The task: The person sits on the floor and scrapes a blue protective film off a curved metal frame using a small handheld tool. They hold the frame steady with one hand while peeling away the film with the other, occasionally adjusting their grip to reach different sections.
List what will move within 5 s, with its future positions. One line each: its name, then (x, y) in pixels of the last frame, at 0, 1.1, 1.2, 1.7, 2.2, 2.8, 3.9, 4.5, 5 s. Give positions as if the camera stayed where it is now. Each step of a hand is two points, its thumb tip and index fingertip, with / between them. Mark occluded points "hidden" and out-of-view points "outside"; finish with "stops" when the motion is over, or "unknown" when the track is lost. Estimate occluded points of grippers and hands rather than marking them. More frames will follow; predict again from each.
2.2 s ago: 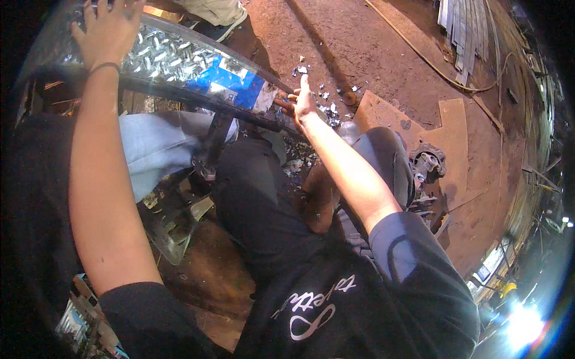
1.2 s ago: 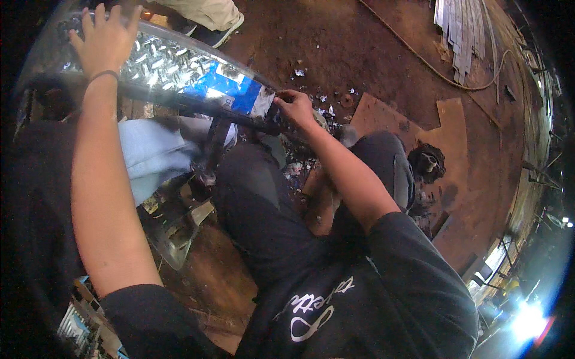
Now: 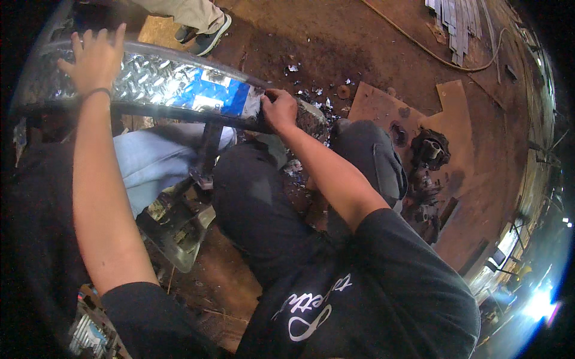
right hand: (263, 97)/(268, 92) (272, 103)/(269, 92) (270, 103)/(266, 90) (272, 105)/(268, 90) (270, 103)/(267, 91) (272, 102)/(265, 91) (272, 97)/(268, 91) (274, 102)/(271, 94) (275, 87)/(280, 84)

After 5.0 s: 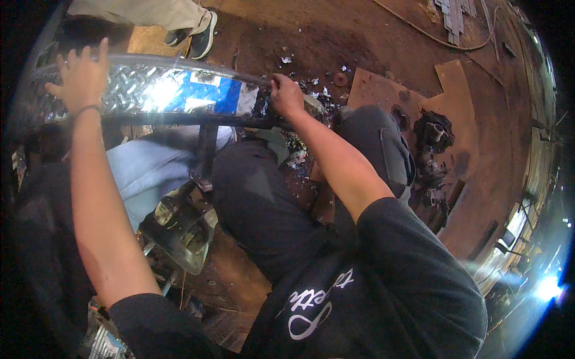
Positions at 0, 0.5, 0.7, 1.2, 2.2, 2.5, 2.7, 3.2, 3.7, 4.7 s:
right hand: (269, 82)/(273, 79) (256, 93)/(259, 89) (257, 90)/(261, 91) (256, 89)/(264, 91) (258, 89)/(265, 88) (258, 88)/(264, 92) (256, 87)/(264, 91) (281, 60)/(273, 76) (259, 86)/(275, 75) (262, 92)/(271, 77)

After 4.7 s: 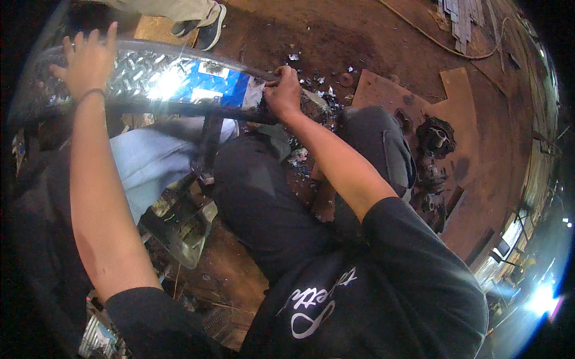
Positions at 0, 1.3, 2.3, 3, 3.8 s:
right hand: (268, 87)/(278, 73) (269, 81)/(283, 63) (265, 90)/(267, 85) stops

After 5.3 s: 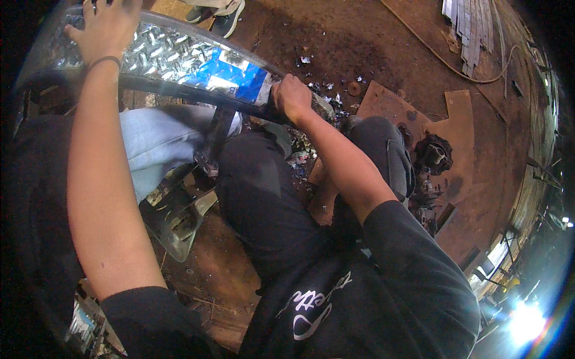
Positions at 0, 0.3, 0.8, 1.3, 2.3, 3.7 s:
right hand: (276, 84)/(286, 86) (291, 76)/(293, 77) (280, 84)/(285, 82) (279, 90)/(283, 83) (280, 105)/(278, 98) (281, 106)/(276, 96)

